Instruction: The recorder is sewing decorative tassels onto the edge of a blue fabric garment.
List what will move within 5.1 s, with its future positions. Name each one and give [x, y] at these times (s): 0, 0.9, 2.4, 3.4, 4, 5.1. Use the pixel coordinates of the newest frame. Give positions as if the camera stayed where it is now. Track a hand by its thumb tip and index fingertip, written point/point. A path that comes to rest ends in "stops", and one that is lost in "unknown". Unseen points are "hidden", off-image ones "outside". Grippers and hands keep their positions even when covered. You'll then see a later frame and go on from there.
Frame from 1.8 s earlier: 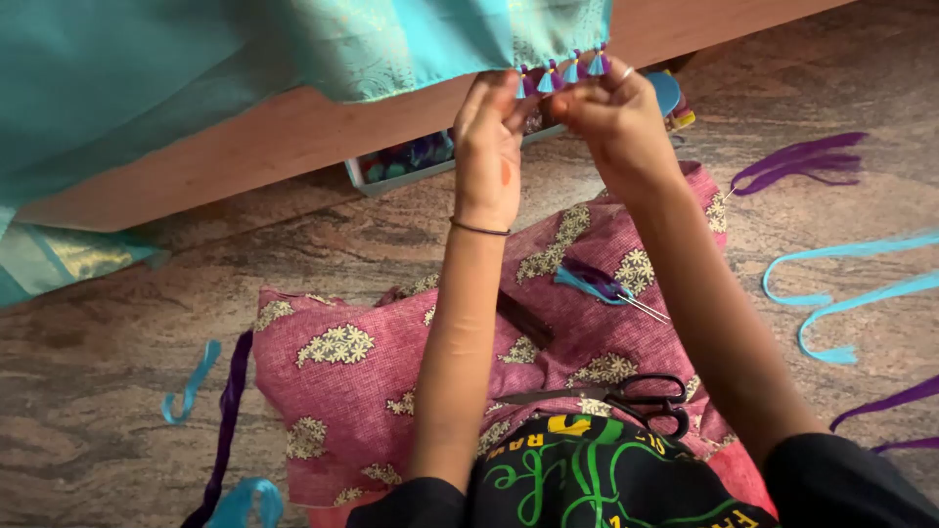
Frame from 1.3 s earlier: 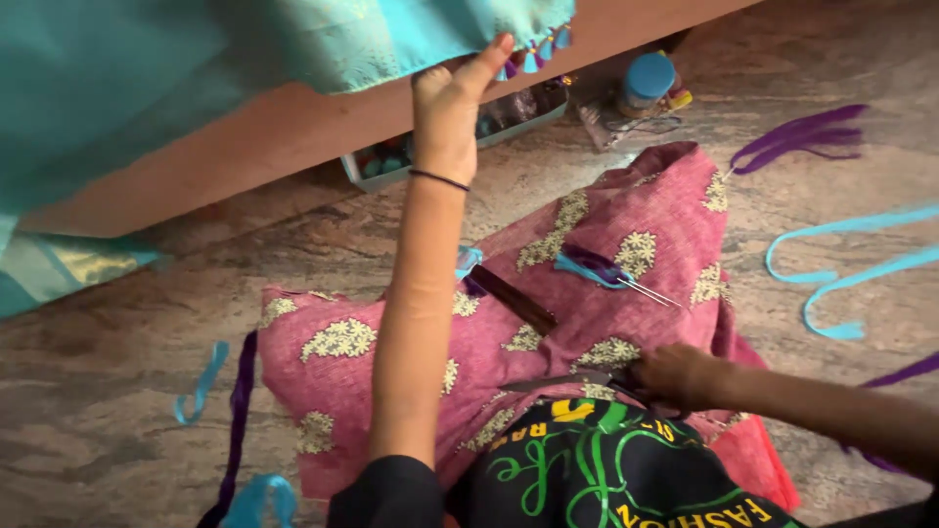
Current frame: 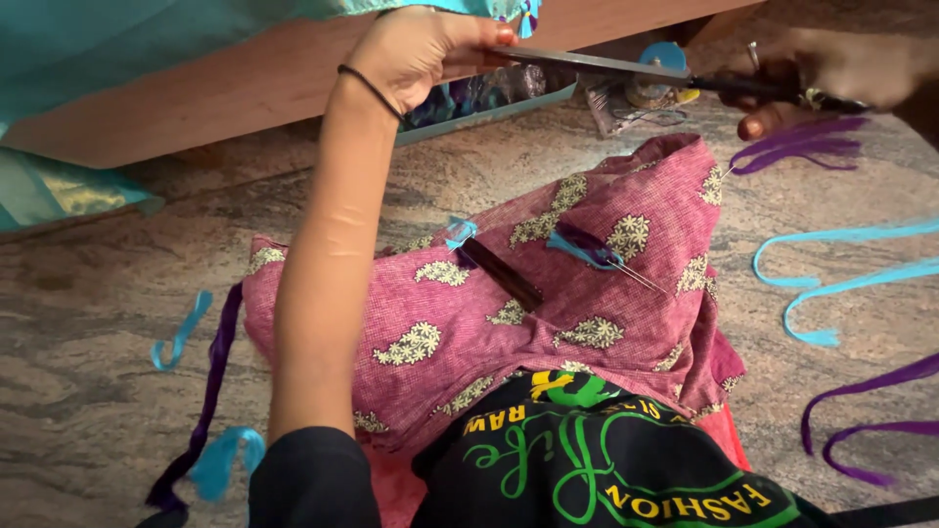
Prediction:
blue silk garment with tassels: [176, 26] outside outside outside outside outside
right hand: [759, 126]/[754, 113] [718, 159]/[711, 113] [715, 157]/[749, 138] [718, 159]/[748, 137] [705, 149]/[719, 132] [703, 160]/[732, 142]

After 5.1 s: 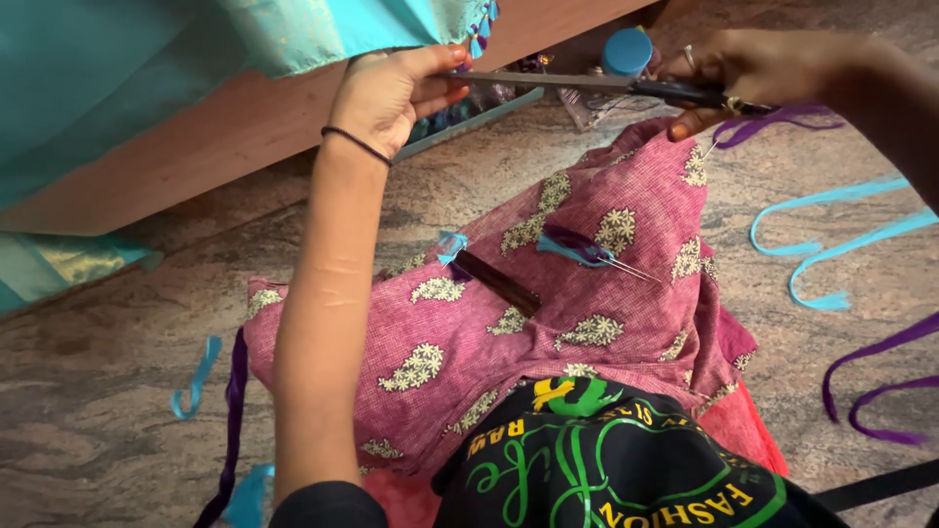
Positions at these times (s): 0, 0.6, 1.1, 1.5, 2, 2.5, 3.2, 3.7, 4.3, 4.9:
black-handled metal scissors: [624, 85] [610, 310] [584, 357] [584, 357] [584, 357] [584, 357] [584, 357] [584, 357] [590, 356] [610, 287]
blue silk garment with tassels: [227, 44] [229, 29] [226, 22] [206, 18] [213, 11] [178, 4] outside outside outside outside
left hand: [450, 52]/[456, 52] [437, 33]/[454, 58] [457, 43]/[469, 52] [458, 67]/[468, 63] [460, 98]/[453, 102] [491, 91]/[461, 66] [457, 77]/[452, 50] [463, 62]/[455, 52] outside outside
right hand: [672, 144]/[701, 120] [638, 351]/[654, 329] [577, 291]/[579, 265] [474, 56]/[460, 67] [464, 61]/[451, 78] [482, 93]/[454, 75] [483, 80]/[474, 87] [478, 80]/[468, 69] [653, 390]/[626, 370] [642, 319]/[637, 317]

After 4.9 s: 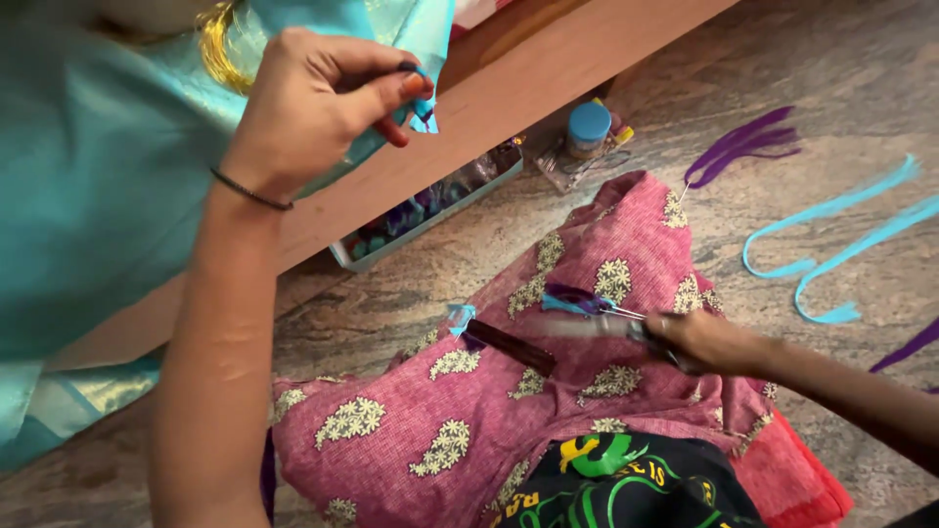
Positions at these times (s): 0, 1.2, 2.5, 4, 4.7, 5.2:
black-handled metal scissors: [624, 327] [548, 160] [552, 161] [559, 164] [567, 167] [559, 164]
left hand: [415, 78]/[427, 77] [395, 79]/[411, 79] [395, 77]/[409, 74] [400, 91]/[411, 88] [396, 91]/[406, 85] [402, 98]/[412, 91]
right hand: [663, 352]/[659, 351] [561, 250]/[597, 218] [563, 242]/[601, 223] [571, 251]/[612, 226] [579, 265]/[622, 231] [573, 251]/[613, 223]

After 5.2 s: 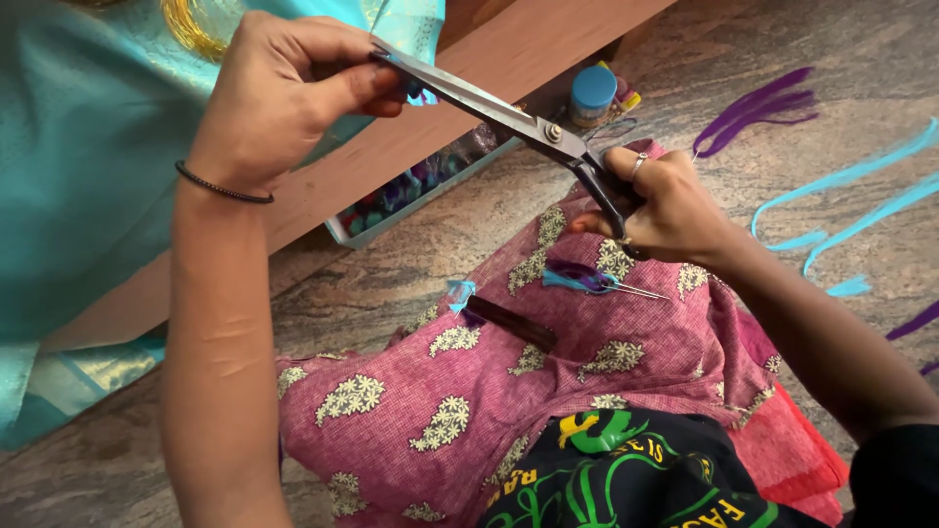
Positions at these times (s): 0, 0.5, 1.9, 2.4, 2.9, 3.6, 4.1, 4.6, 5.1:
right hand: [575, 231]/[617, 200] [579, 225]/[622, 205] [585, 233]/[632, 199] [586, 224]/[625, 196] [593, 239]/[635, 201] [593, 214]/[628, 193] [589, 223]/[630, 195] [598, 231]/[641, 197] [591, 215]/[632, 189]

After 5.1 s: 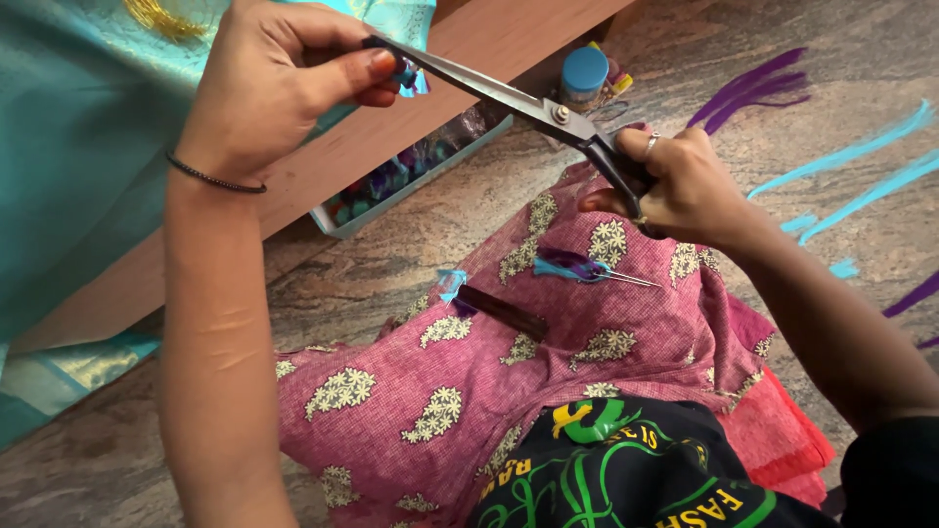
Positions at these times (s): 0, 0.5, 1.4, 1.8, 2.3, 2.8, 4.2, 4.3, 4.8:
black-handled metal scissors: [563, 119] [616, 192] [581, 383] stops
blue silk garment with tassels: [139, 117] [223, 122] [212, 151] [199, 145] [187, 113] [193, 122] [200, 118] stops
left hand: [384, 59]/[394, 57] [465, 150]/[421, 120] [396, 115]/[408, 102] [409, 115]/[413, 111] [389, 136]/[409, 104] [455, 114]/[447, 93] [339, 150]/[409, 86] [339, 152]/[408, 87] [340, 150]/[411, 104]
right hand: [585, 210]/[625, 183] [637, 255]/[667, 244] [644, 405]/[632, 387] [523, 224]/[522, 208] [480, 39]/[466, 25] [498, 53]/[492, 52] [510, 107]/[492, 82] [506, 108]/[489, 86] [511, 111]/[494, 95]

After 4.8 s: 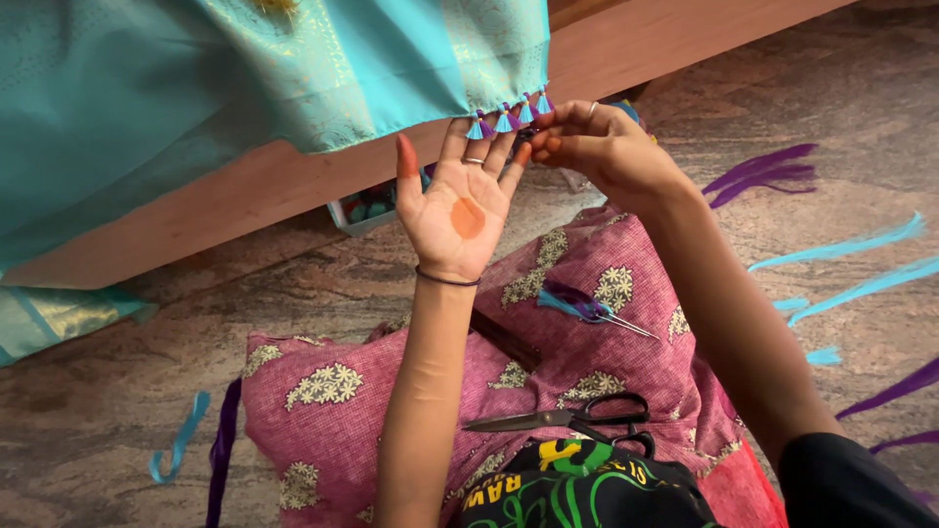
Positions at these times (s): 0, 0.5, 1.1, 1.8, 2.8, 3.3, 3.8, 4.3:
blue silk garment with tassels: [264, 82] [266, 85] [272, 92] [275, 97] [253, 108] [243, 114] [204, 97] [196, 105]
needle with short purple thread: [577, 299] [577, 299] [577, 299] [577, 299] [577, 299] [572, 281] [473, 227] [457, 187]
left hand: [395, 140]/[472, 113] [395, 139]/[474, 105] [397, 134]/[469, 104] [436, 110]/[458, 105] [414, 115]/[398, 140] [415, 108]/[418, 119] [429, 126]/[418, 110] [430, 131]/[422, 116]
right hand: [556, 141]/[542, 123] [554, 148]/[539, 133] [604, 184]/[593, 175] [584, 208]/[574, 200] [632, 315]/[625, 309] [631, 313]/[639, 305] [526, 226]/[515, 214] [471, 168]/[471, 161]

